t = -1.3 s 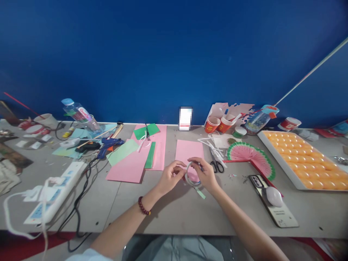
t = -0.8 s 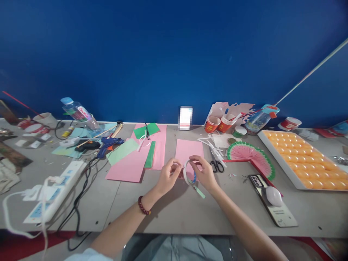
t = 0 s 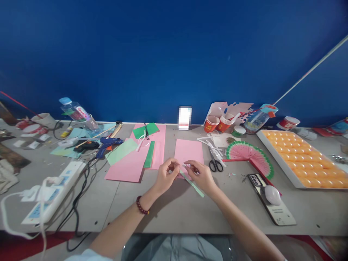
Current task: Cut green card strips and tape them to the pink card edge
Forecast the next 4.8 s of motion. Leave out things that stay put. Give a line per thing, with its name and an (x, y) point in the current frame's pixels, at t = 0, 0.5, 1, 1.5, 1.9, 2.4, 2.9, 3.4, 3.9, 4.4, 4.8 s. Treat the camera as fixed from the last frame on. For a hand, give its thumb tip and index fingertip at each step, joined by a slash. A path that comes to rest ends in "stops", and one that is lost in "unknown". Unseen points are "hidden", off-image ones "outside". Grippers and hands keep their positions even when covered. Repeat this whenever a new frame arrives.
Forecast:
roll of white double-sided tape: (192, 172) (199, 165) (200, 166) (207, 163) (196, 172) stops
light green card strip: (194, 186) (194, 186) (193, 183) (186, 165) stops
left hand: (179, 166)/(179, 166) (179, 166)/(179, 166) (176, 171)/(180, 171) (177, 161)/(176, 160) (179, 163)/(178, 159) (181, 166)/(181, 162) stops
right hand: (187, 168)/(184, 165) (193, 161)/(192, 162) (193, 162)/(192, 163) (200, 159)/(198, 159) (190, 169)/(187, 170) stops

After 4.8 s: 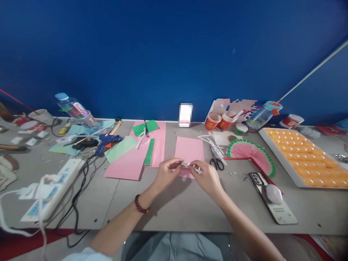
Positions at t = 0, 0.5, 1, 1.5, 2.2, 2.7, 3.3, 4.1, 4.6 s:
roll of white double-sided tape: (197, 170) (197, 171) (195, 178) (193, 180) (190, 177) (191, 177) (194, 179) (192, 171) (193, 171)
light green card strip: (185, 165) (185, 165) (186, 169) (185, 167) (177, 174) (175, 171) (185, 158) stops
left hand: (182, 166)/(184, 161) (182, 167)/(184, 162) (188, 173)/(186, 169) (186, 168)/(185, 165) (181, 162)/(182, 163) (177, 159)/(178, 162) (182, 151)/(182, 151) (186, 157)/(188, 157) (185, 157)/(188, 158)

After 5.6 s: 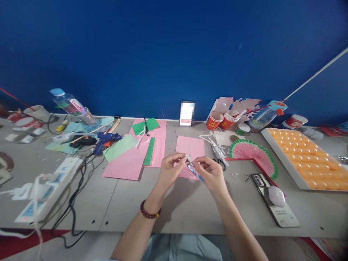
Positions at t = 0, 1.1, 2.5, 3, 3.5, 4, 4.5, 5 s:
left hand: (186, 158)/(190, 157) (187, 158)/(190, 157) (188, 157)/(190, 159) (187, 156)/(189, 157) (186, 155)/(188, 155) (186, 156)/(183, 150) (188, 157)/(189, 159) (187, 156)/(191, 155)

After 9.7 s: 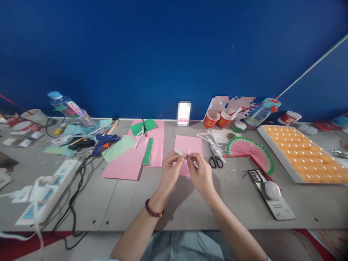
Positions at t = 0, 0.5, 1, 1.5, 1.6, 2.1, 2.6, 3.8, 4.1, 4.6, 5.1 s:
left hand: (185, 156)/(188, 159) (184, 154)/(186, 159) (184, 154)/(186, 159) (184, 154)/(186, 158) (185, 154)/(186, 156) (183, 154)/(178, 145) (174, 149)/(172, 146) (183, 153)/(184, 158) (183, 154)/(185, 157) (185, 153)/(187, 156) (186, 154)/(187, 160)

